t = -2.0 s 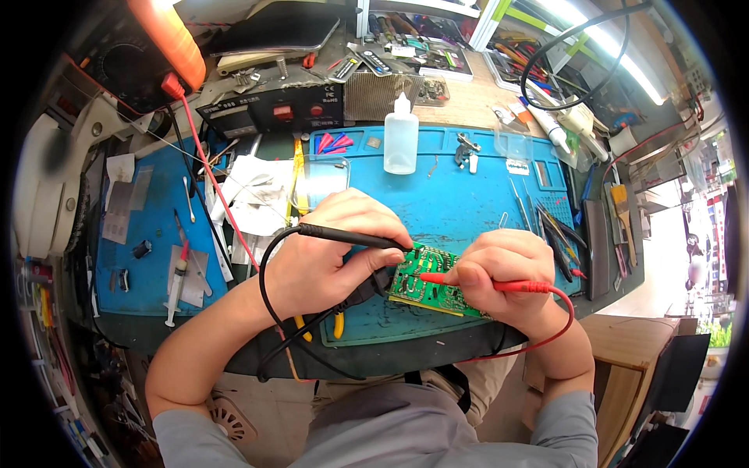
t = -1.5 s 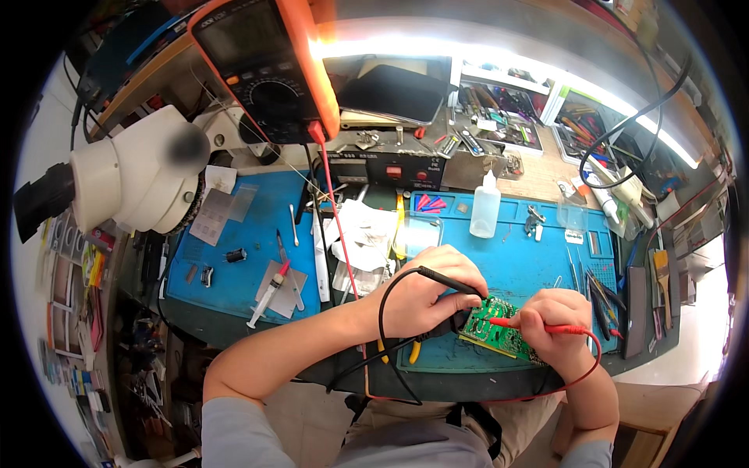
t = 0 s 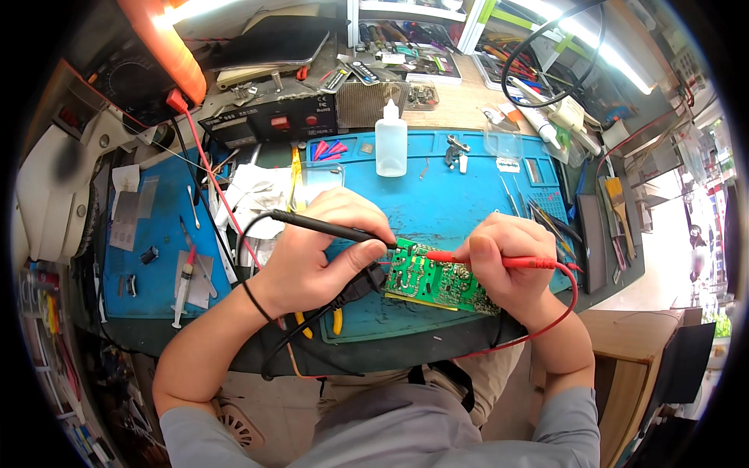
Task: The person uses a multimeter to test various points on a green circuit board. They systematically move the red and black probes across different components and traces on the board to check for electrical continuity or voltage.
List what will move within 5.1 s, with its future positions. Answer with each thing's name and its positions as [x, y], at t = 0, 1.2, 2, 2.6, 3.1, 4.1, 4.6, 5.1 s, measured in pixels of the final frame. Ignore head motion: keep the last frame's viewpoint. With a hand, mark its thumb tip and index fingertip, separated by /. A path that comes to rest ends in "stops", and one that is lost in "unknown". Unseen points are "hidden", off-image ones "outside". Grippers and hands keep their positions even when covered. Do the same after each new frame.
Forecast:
black multimeter probe: [329, 228] [341, 235] [359, 233] [359, 231] [330, 240] [187, 235] [321, 221] [331, 220]
red multimeter probe: [489, 260] [478, 263] [474, 261] [475, 261] [505, 260] [515, 234] [512, 236] [548, 233]
left hand: [384, 252]/[384, 243] [382, 264]/[380, 260] [387, 264]/[391, 259] [387, 265]/[389, 259] [383, 253]/[384, 246] [223, 163]/[269, 192] [369, 244]/[369, 227] [378, 241]/[382, 230]
right hand: [459, 242]/[468, 257] [439, 254]/[453, 262] [446, 247]/[461, 263] [446, 244]/[461, 263] [481, 241]/[483, 257] [495, 204]/[489, 227] [490, 206]/[489, 229] [553, 200]/[522, 226]

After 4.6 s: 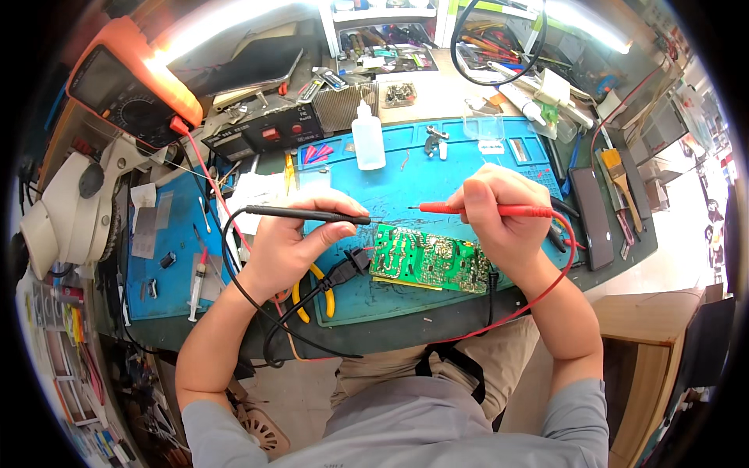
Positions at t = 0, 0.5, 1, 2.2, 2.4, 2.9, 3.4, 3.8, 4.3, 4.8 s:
black multimeter probe: [308, 214] [318, 213] [313, 208] [352, 201] [339, 208] [324, 217] [320, 220] [318, 221] [314, 221] [309, 220]
red multimeter probe: [485, 209] [513, 199] [518, 198] [543, 177] [537, 189] [523, 197] [521, 196] [522, 196] [524, 194] [559, 194]
left hand: [351, 231]/[353, 217] [362, 229]/[365, 218] [363, 223]/[363, 213] [377, 230]/[377, 220] [375, 233]/[376, 223] [370, 235]/[369, 224] [369, 237]/[365, 227] [365, 237]/[366, 228] [363, 235]/[361, 228] [361, 233]/[357, 225]
right hand: [456, 182]/[462, 206] [507, 164]/[489, 197] [545, 169]/[505, 195] [586, 152]/[544, 170] [578, 170]/[530, 183] [549, 172]/[503, 192] [536, 170]/[500, 194] [529, 167]/[499, 195] [510, 164]/[500, 188] [551, 164]/[532, 190]

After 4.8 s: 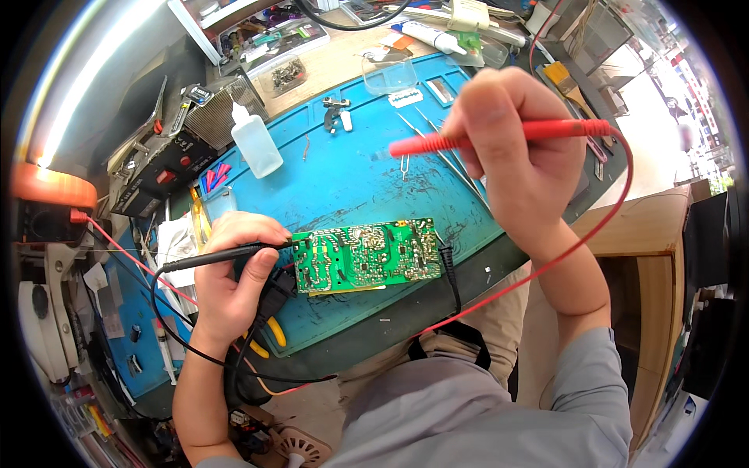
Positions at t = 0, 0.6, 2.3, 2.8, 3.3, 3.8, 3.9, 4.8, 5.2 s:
black multimeter probe: [222, 256] [223, 251] [252, 240] [240, 244] [234, 248] stops
red multimeter probe: [500, 133] [479, 197] [475, 186] [470, 186] [473, 190] stops
left hand: [279, 251]/[276, 241] [279, 248]/[277, 240] [299, 246]/[299, 235] [290, 244]/[291, 233] [288, 248]/[287, 237] stops
right hand: [473, 96]/[460, 139] [430, 172]/[455, 203] [453, 157]/[461, 191] [443, 158]/[458, 190] [432, 163]/[457, 193] stops

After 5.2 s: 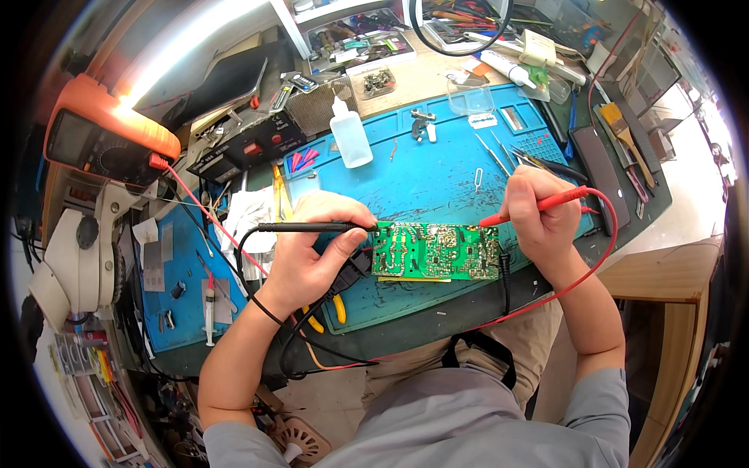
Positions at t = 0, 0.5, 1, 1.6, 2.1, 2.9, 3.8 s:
black multimeter probe: [314, 227] [317, 233] [331, 228] [331, 224] [329, 225] [314, 228] [310, 228]
left hand: [364, 234]/[362, 228] [371, 240]/[369, 232] [373, 238]/[378, 226] [376, 237]/[380, 226] [372, 237]/[377, 227] [361, 235]/[367, 228] [358, 235]/[361, 227]

